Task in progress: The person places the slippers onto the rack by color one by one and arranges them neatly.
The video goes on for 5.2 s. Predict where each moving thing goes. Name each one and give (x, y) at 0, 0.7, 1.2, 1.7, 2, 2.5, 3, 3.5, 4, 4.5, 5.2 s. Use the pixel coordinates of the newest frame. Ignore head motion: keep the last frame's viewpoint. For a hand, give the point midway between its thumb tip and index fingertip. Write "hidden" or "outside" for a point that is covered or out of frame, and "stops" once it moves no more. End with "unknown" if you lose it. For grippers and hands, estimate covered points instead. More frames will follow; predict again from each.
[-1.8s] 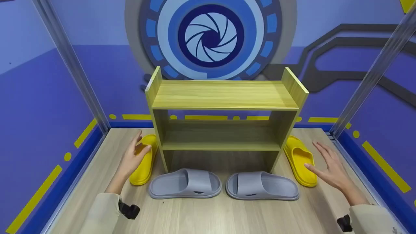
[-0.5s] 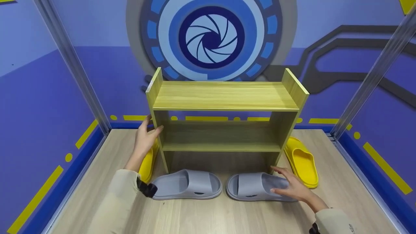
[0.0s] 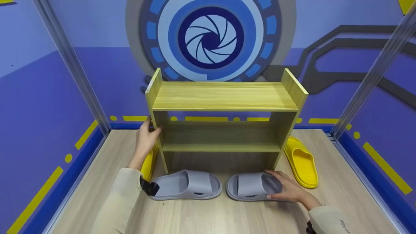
gray slide slipper: (262, 188) (261, 188) (261, 190) (262, 186) (265, 183) (267, 179) (268, 175) (271, 167) (275, 160) (274, 149) (273, 134)
right hand: (269, 185) (267, 188) (266, 189) (267, 186) (270, 182) (271, 178) (272, 174) (277, 167) (280, 159) (282, 150) (285, 135)

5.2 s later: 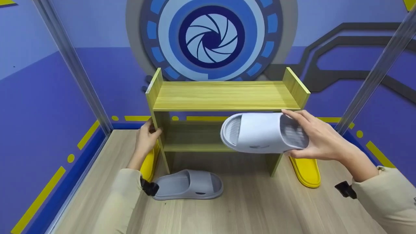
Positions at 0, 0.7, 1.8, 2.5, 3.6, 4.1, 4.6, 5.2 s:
gray slide slipper: (274, 133) (273, 112) (263, 97) (262, 98) (264, 98) (257, 96) (250, 94) (247, 92)
right hand: (287, 135) (284, 114) (268, 96) (281, 105) (297, 122) (279, 117) (267, 114) (261, 111)

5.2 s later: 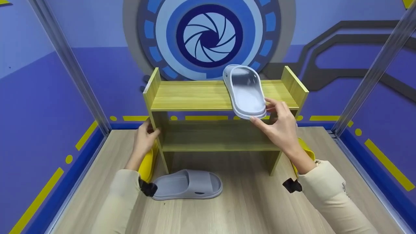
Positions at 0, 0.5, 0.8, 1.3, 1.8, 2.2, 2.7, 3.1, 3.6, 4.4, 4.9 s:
left hand: (161, 125) (161, 126) (162, 126) (162, 126) (163, 130) (163, 139) (170, 156) (183, 174) (187, 185) stops
right hand: (260, 111) (258, 109) (263, 109) (283, 112) (294, 121) (298, 127) (297, 134) (291, 140) (286, 140) stops

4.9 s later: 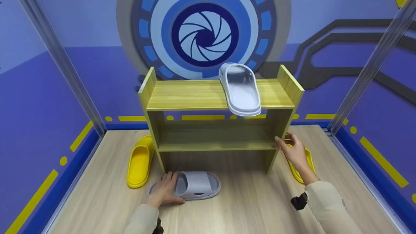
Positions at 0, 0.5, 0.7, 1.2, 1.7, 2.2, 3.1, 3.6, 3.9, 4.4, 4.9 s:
gray slide slipper: (185, 187) (185, 189) (186, 188) (188, 184) (189, 178) (190, 172) (191, 158) (188, 147) (185, 139) (177, 124) (175, 111)
left hand: (184, 188) (185, 190) (186, 188) (187, 184) (188, 178) (189, 172) (191, 159) (187, 148) (184, 140) (177, 125) (175, 111)

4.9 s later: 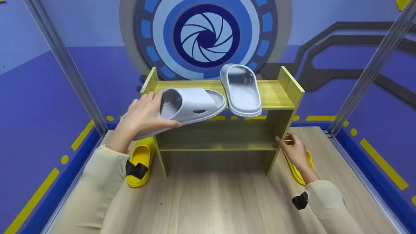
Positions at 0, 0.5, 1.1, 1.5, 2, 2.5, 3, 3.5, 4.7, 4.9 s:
gray slide slipper: (176, 110) (179, 105) (180, 101) (179, 101) (179, 102) (181, 102) (191, 100) (198, 95) (202, 91) (202, 90)
left hand: (177, 110) (180, 105) (181, 100) (173, 101) (155, 116) (153, 122) (175, 122) (192, 114) (202, 108) (201, 108)

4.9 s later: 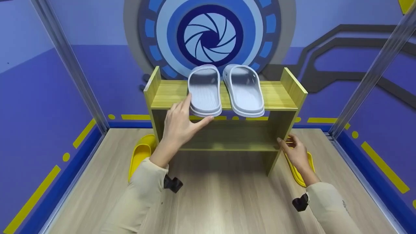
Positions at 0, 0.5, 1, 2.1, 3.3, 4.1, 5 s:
left hand: (204, 108) (166, 112) (139, 133) (147, 172) (140, 173) (140, 174) (121, 172)

